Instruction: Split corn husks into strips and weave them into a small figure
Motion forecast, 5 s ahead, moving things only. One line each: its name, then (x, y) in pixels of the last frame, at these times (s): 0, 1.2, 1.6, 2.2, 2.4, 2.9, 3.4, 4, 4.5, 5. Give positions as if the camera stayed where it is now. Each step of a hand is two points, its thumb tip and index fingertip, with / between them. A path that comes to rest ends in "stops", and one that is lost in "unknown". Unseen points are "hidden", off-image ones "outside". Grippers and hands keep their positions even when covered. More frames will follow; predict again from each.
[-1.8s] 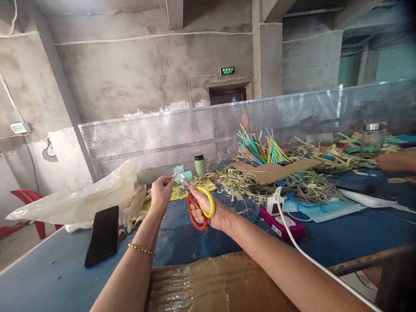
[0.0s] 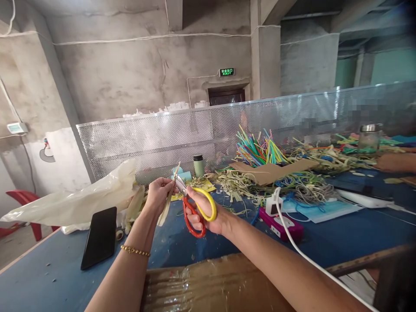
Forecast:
scissors with red and yellow handles: (194, 205) (188, 242) stops
tied bundle of thin corn husk strips: (170, 192) (171, 180) (176, 182) (182, 192) (185, 193) (189, 194) (193, 194) (189, 184) (186, 209) (184, 206)
left hand: (178, 181)/(173, 184) (175, 183)/(175, 188) (177, 186)/(176, 192) (184, 195)/(177, 200) (187, 196)/(180, 201) (190, 200)/(187, 202) (192, 199)/(192, 202) (189, 187)/(190, 190) (197, 188)/(195, 195) (193, 187)/(194, 193)
right hand: (189, 184)/(188, 206) (205, 214)/(207, 206) (239, 177)/(236, 176) unknown

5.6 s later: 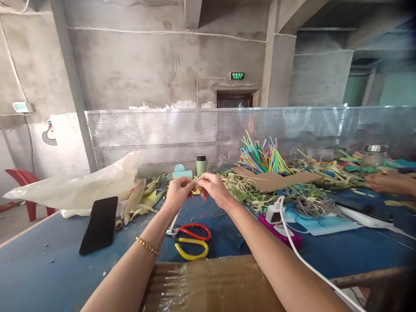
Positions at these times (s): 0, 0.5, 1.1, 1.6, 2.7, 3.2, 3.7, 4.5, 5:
tied bundle of thin corn husk strips: (184, 199) (184, 200) (183, 202) (182, 208) (189, 201) (191, 201) (191, 203) stops

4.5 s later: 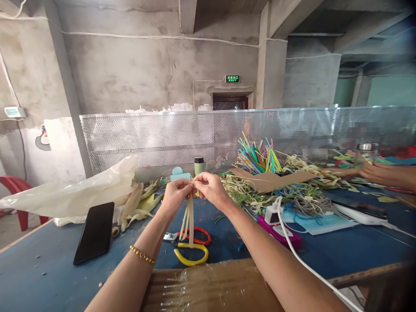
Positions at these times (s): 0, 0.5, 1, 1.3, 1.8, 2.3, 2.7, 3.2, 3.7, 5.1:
right hand: (195, 184)/(195, 185) (198, 187)/(197, 187) (196, 185)/(196, 186) (197, 186)/(198, 187) (197, 188)/(198, 190) (194, 191)/(195, 192) (194, 184)/(196, 187) (201, 175)/(203, 177) (192, 180)/(194, 183) (193, 180)/(194, 183)

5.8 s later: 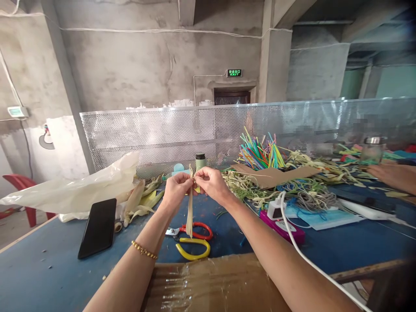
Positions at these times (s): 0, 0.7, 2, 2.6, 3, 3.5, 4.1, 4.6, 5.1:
tied bundle of thin corn husk strips: (190, 198) (190, 200) (190, 201) (198, 200) (194, 199) (188, 198) (187, 193) (190, 189) (200, 171)
left hand: (197, 180)/(193, 182) (192, 182)/(191, 183) (192, 181)/(193, 183) (193, 177)/(191, 182) (194, 177)/(192, 182) (196, 180)/(195, 185) (197, 181)/(193, 187) (198, 180)/(195, 186) (180, 173)/(179, 178)
right hand: (195, 179)/(196, 179) (197, 181)/(198, 181) (195, 182)/(197, 181) (194, 179)/(196, 180) (194, 177)/(197, 178) (211, 160)/(212, 166) (204, 164)/(206, 167) (193, 175)/(198, 181) (214, 161)/(215, 163)

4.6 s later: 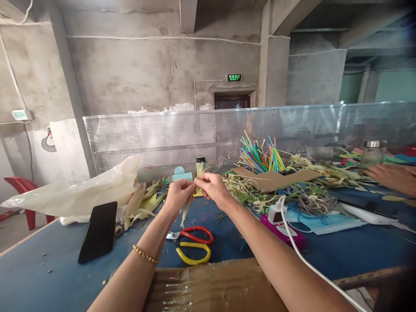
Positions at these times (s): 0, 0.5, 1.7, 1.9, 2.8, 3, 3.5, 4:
tied bundle of thin corn husk strips: (191, 192) (201, 175) (200, 181) (198, 176) stops
left hand: (198, 184)/(196, 190) (180, 177)/(180, 182) (204, 193)/(202, 199) (203, 191)/(202, 195) (199, 190)/(200, 194) (200, 191)/(201, 195) (196, 188)/(197, 191) (198, 189)/(198, 193)
right hand: (194, 179)/(198, 185) (214, 165)/(215, 167) (200, 173)/(206, 180) (201, 173)/(205, 180) (198, 187)/(197, 189) (198, 188)/(200, 192) (198, 188)/(202, 190) (203, 175)/(203, 174)

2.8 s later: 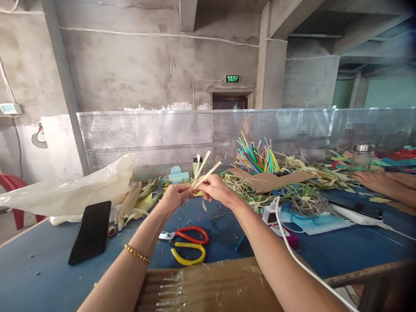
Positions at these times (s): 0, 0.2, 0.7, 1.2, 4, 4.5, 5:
tied bundle of thin corn husk strips: (198, 179) (197, 180) (191, 180) (192, 179) (197, 223) stops
bunch of pale corn husks: (131, 203) (131, 203) (131, 203) (131, 203) (142, 182) (134, 203) (130, 200)
left hand: (196, 189)/(197, 194) (197, 191)/(197, 195) (192, 188)/(193, 191) (195, 189)/(194, 193) (147, 179)/(149, 177) (164, 208)/(163, 202) (161, 204)/(163, 200)
right hand: (195, 187)/(193, 189) (195, 188)/(197, 192) (195, 188)/(198, 190) (200, 175)/(199, 174) (188, 200)/(191, 208) (143, 191)/(140, 191) (140, 189)/(134, 187)

